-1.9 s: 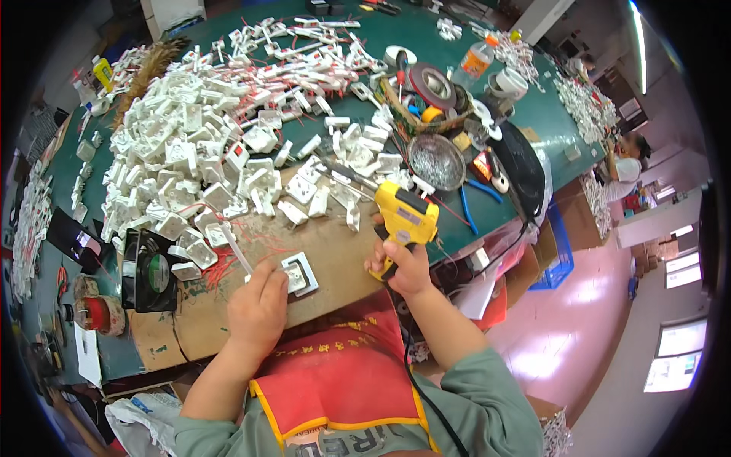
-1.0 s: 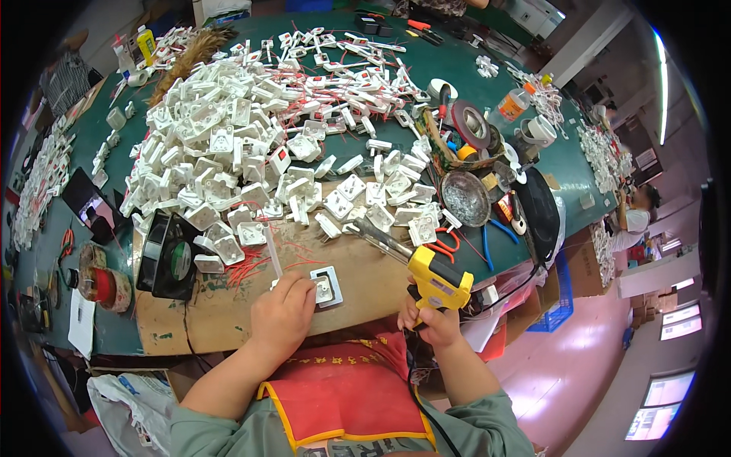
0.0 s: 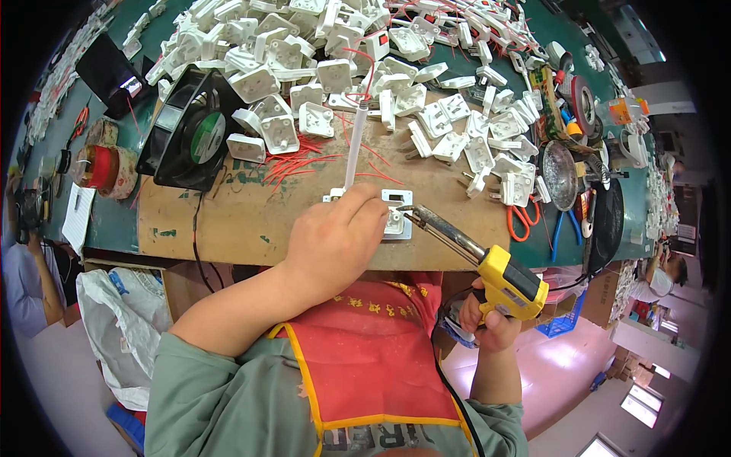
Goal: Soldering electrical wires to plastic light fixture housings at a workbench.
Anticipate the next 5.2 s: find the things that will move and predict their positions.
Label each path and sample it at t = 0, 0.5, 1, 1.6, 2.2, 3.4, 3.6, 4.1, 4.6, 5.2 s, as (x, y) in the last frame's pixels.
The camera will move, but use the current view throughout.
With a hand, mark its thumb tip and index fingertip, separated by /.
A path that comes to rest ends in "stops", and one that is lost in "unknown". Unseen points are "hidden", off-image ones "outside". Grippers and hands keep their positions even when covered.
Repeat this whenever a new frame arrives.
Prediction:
yellow soldering gun: (505, 280) (508, 272) (509, 270) (506, 272) (505, 271) (584, 246) (551, 229) (531, 212) (534, 215) (536, 219)
right hand: (492, 321)/(473, 278) (495, 312)/(479, 283) (496, 309)/(481, 285) (494, 307)/(480, 288) (492, 307)/(477, 288) (564, 256)/(563, 237) (539, 246)/(527, 218) (517, 237)/(500, 204) (519, 240)/(499, 205) (518, 245)/(502, 208)

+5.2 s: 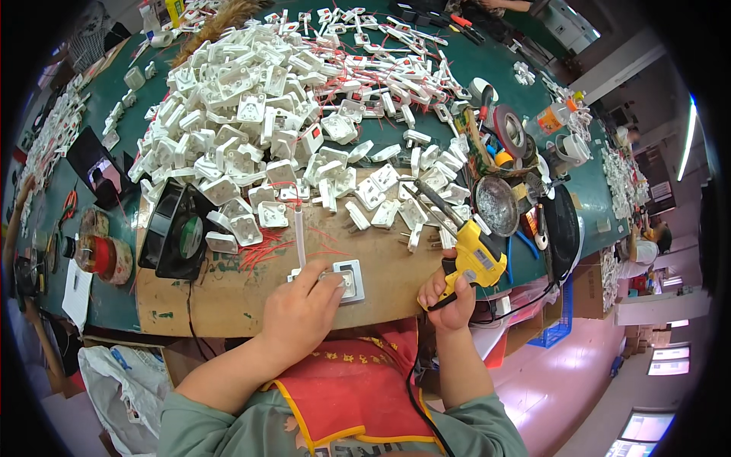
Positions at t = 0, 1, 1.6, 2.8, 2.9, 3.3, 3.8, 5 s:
left hand: (337, 294)/(335, 283) (300, 307)/(298, 297) (295, 313)/(294, 300) (297, 314)/(297, 305) stops

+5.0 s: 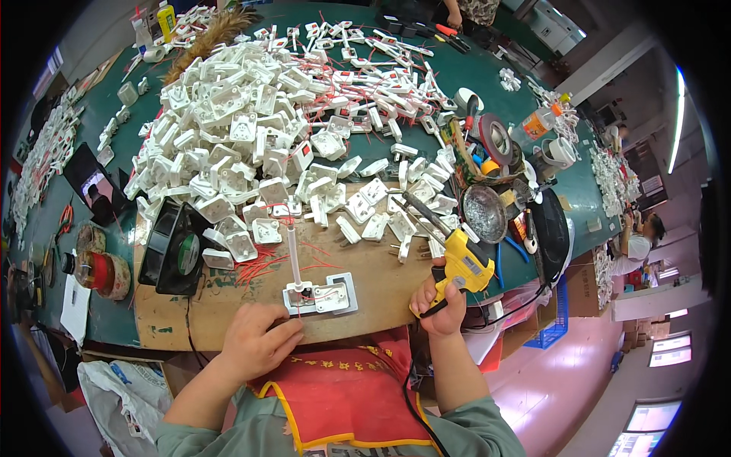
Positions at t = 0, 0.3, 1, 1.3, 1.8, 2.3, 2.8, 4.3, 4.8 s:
yellow soldering gun: (465, 260) (460, 257) (484, 267) (479, 291) (439, 337) (431, 339) (428, 340) (424, 340) (441, 332)
left hand: (296, 336)/(299, 326) (293, 335)/(295, 325) (291, 320)/(298, 312) (297, 310)/(299, 302) (292, 306)/(304, 293) (295, 307)/(301, 297) stops
right hand: (453, 287)/(436, 260) (453, 281)/(432, 258) (477, 293)/(453, 260) (469, 324)/(447, 284) (426, 378)/(404, 330) (416, 378)/(402, 339) (410, 375)/(404, 358) (411, 376)/(397, 346) (429, 369)/(411, 327)

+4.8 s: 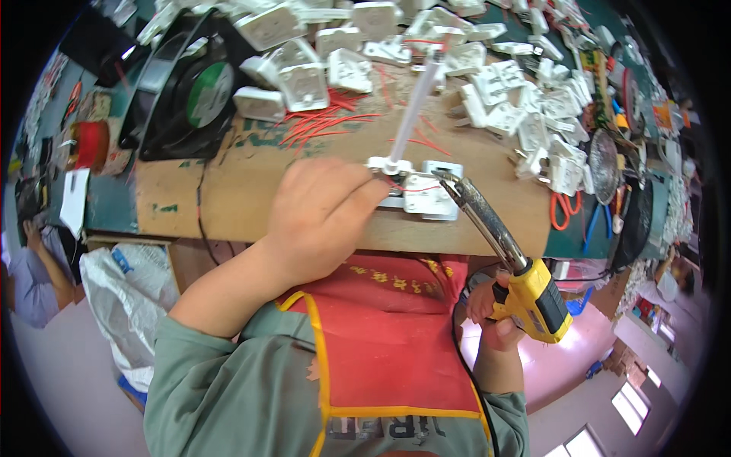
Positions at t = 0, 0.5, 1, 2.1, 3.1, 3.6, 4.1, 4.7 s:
yellow soldering gun: (532, 292) (618, 255) (597, 238) (572, 222) (488, 299) (487, 297) (505, 304) (524, 301)
left hand: (363, 199)/(380, 190) (354, 199)/(370, 188) (360, 199)/(376, 189) (331, 169)/(335, 159) (369, 200)/(372, 194) (368, 202)/(370, 196) (369, 201)/(373, 196) (363, 203)/(367, 196)
right hand: (504, 333)/(497, 266) (596, 266)/(603, 244) (575, 269)/(566, 211) (547, 256)/(533, 199) (454, 334)/(458, 299) (454, 333)/(459, 299) (473, 346)/(467, 284) (495, 339)/(491, 279)

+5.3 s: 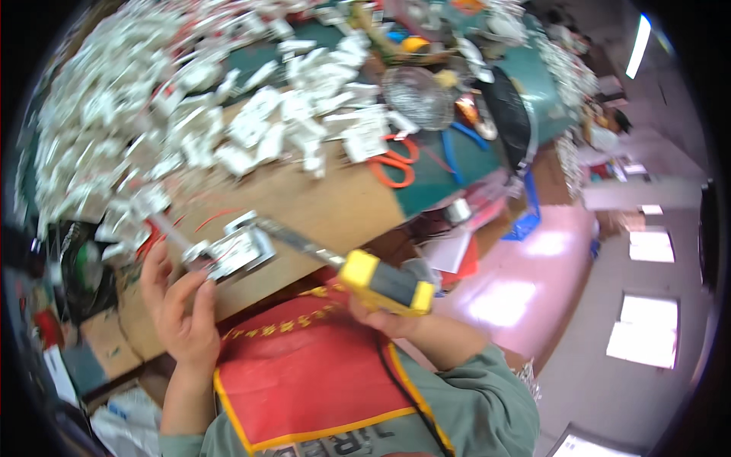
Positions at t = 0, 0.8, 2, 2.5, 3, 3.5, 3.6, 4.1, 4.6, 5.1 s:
yellow soldering gun: (375, 280) (397, 291) (400, 294) (405, 293) (405, 295) (406, 294) (406, 295) (407, 292) (402, 294) (419, 293)
left hand: (206, 285)/(202, 274) (240, 262)/(233, 258) stops
right hand: (361, 323)/(353, 295) (375, 330)/(366, 308) (380, 331)/(384, 323) (382, 332)/(383, 319) (387, 334)/(379, 302) (383, 334)/(382, 310) (385, 334)/(382, 308) (384, 333)/(383, 312) (382, 333)/(380, 311) (403, 337)/(381, 280)

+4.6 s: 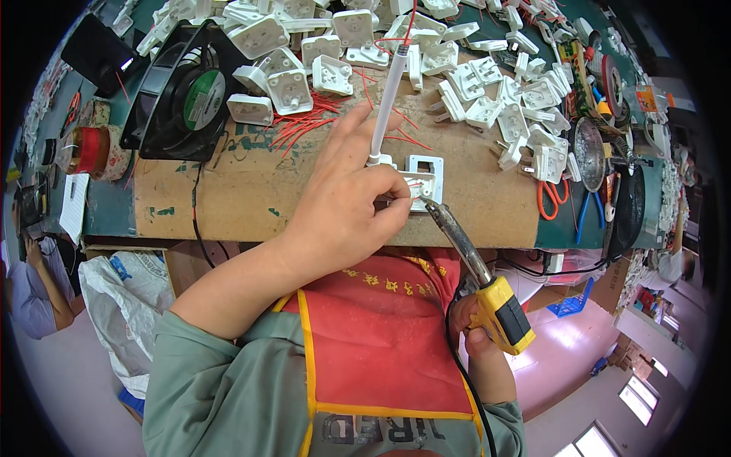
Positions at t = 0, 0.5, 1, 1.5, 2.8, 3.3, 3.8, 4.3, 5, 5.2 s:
yellow soldering gun: (500, 308) (521, 316) (616, 248) (595, 199) (579, 183) (581, 184) (582, 184) (584, 184) (587, 189) (582, 183)
white light fixture with tube: (386, 171) (386, 171) (386, 171) (386, 171) (386, 171) (386, 171) (386, 171) (385, 175) (382, 179) (360, 184)
short red wire: (420, 198) (421, 197) hidden hidden hidden hidden hidden (405, 199) (402, 199) (395, 208)
right hand: (466, 335)/(469, 313) (490, 349)/(493, 287) (599, 257)/(601, 236) (588, 218)/(568, 182) (570, 206)/(547, 170) unknown

